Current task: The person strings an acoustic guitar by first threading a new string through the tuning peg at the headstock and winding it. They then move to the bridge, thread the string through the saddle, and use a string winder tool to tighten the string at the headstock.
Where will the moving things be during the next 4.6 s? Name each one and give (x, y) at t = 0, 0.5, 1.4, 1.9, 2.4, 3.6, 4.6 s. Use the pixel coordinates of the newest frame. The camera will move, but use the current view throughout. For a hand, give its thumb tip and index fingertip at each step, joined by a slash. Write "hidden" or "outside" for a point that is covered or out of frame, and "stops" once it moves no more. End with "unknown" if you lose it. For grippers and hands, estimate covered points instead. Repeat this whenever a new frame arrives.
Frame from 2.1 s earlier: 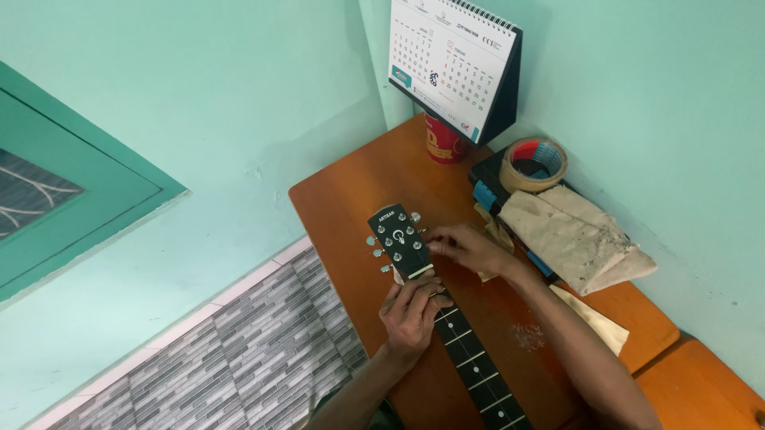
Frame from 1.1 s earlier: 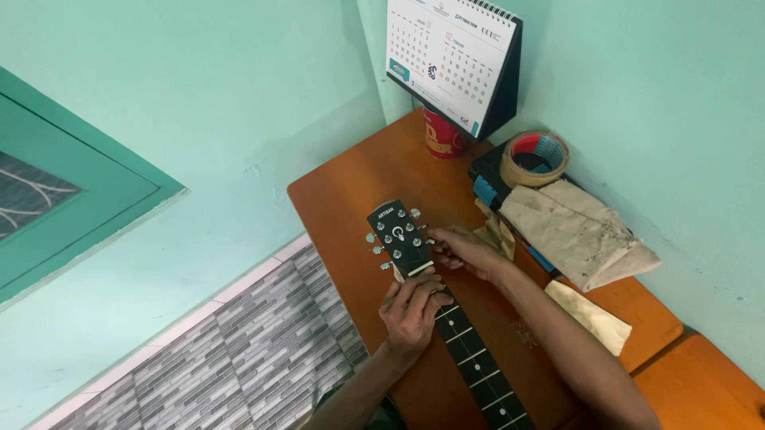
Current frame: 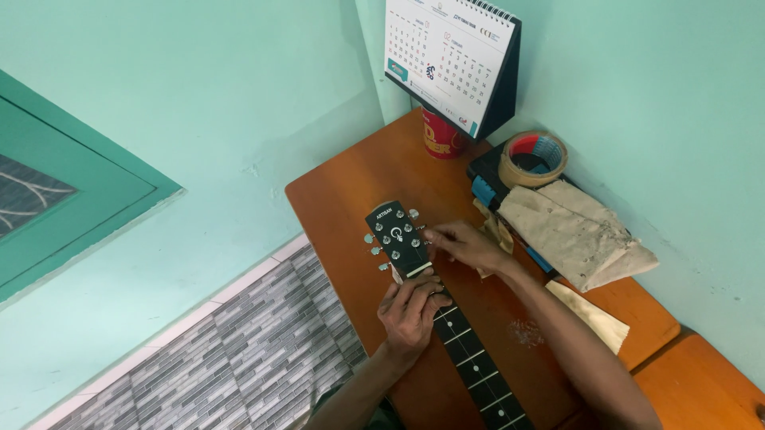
right hand: (427, 236)/(427, 253) (429, 237)/(445, 250) (433, 241)/(428, 240) (427, 229)/(424, 248) (437, 243)/(428, 238) (428, 235)/(447, 249) (431, 236)/(434, 241)

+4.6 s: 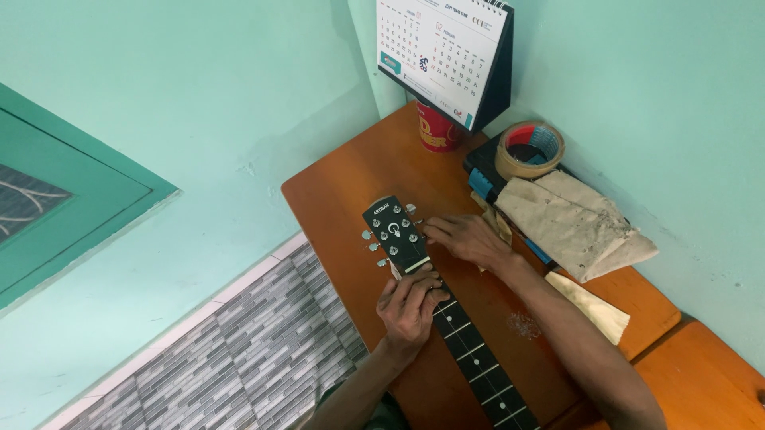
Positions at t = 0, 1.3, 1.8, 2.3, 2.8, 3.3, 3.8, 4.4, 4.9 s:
left hand: (451, 286)/(443, 285) (439, 289)/(434, 273) (444, 285)/(436, 280) (438, 283)/(441, 280) (432, 280)/(432, 272) stops
right hand: (426, 232)/(430, 236) (425, 239)/(427, 240) (421, 224)/(431, 253) (428, 235)/(416, 234) (420, 225)/(435, 251) (433, 239)/(422, 234) (423, 227)/(439, 241) (432, 240)/(422, 232) (424, 228)/(441, 242)

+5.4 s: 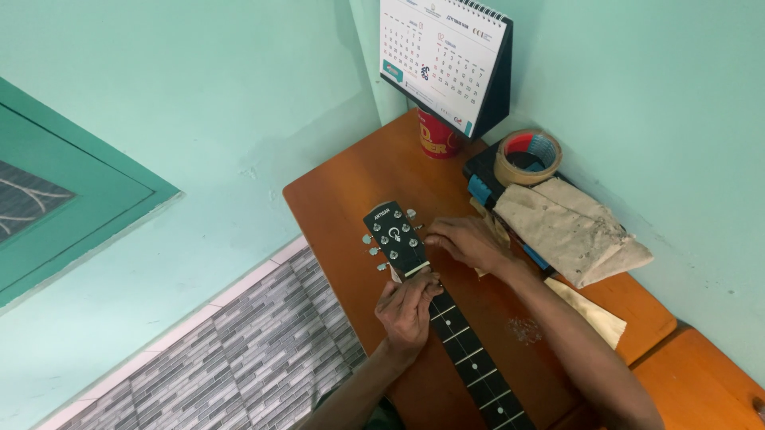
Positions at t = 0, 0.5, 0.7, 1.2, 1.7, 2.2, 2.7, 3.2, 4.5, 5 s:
right hand: (428, 241)/(430, 242) (428, 224)/(417, 240) (431, 248)/(417, 237) (420, 233)/(438, 244) (429, 244)/(420, 238) (425, 233)/(413, 243) (426, 244)/(418, 238) (422, 233)/(437, 242) (424, 240)/(430, 248) (422, 231)/(435, 251)

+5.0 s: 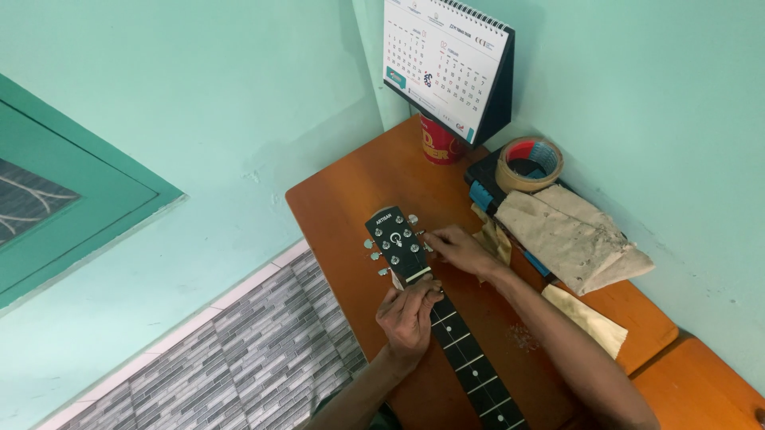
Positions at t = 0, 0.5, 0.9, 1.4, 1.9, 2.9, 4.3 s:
right hand: (423, 235)/(436, 256) (426, 245)/(423, 248) (423, 237)/(441, 253) (426, 246)/(421, 252) (421, 238)/(436, 252) (423, 234)/(430, 256) (426, 245)/(418, 245)

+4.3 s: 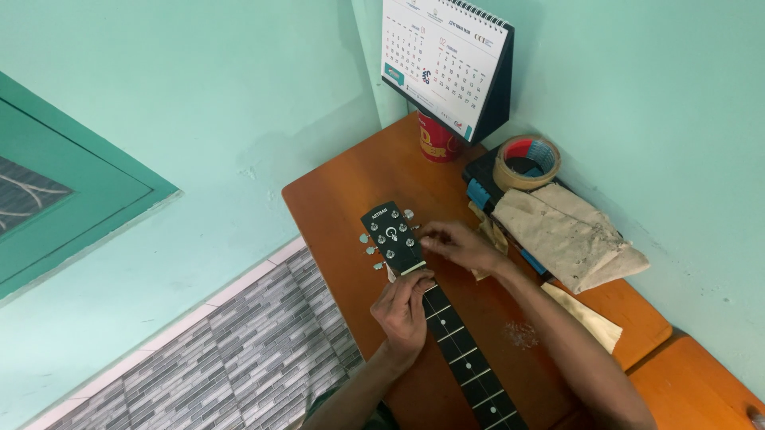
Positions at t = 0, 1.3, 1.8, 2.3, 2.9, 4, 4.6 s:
left hand: (424, 278)/(428, 273) (452, 319)/(446, 293) (475, 322)/(467, 333) (479, 323)/(474, 328) (474, 322)/(479, 318) stops
right hand: (423, 243)/(415, 243) (425, 245)/(417, 240) (416, 233)/(426, 257) (426, 247)/(419, 237) (422, 228)/(426, 257) (423, 241)/(422, 251) (422, 230)/(436, 250)

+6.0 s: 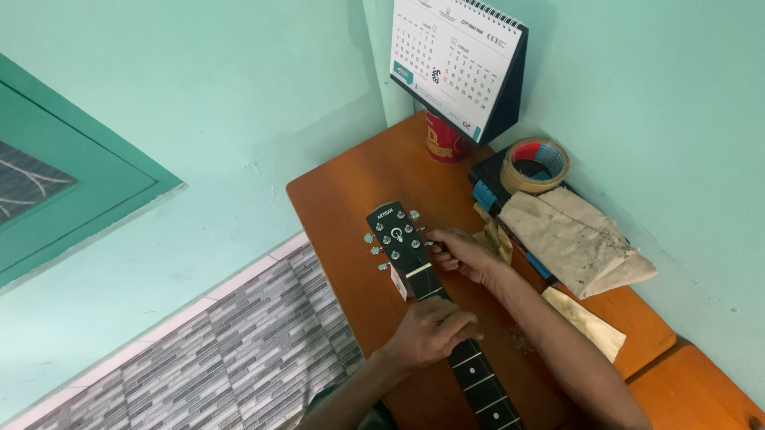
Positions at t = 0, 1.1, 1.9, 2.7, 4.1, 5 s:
left hand: (485, 331)/(471, 325) (420, 298)/(437, 285) (425, 307)/(443, 286) stops
right hand: (425, 235)/(439, 245) (423, 233)/(431, 246) (424, 238)/(434, 255) (430, 249)/(424, 237) (425, 235)/(437, 252) (427, 237)/(435, 253)

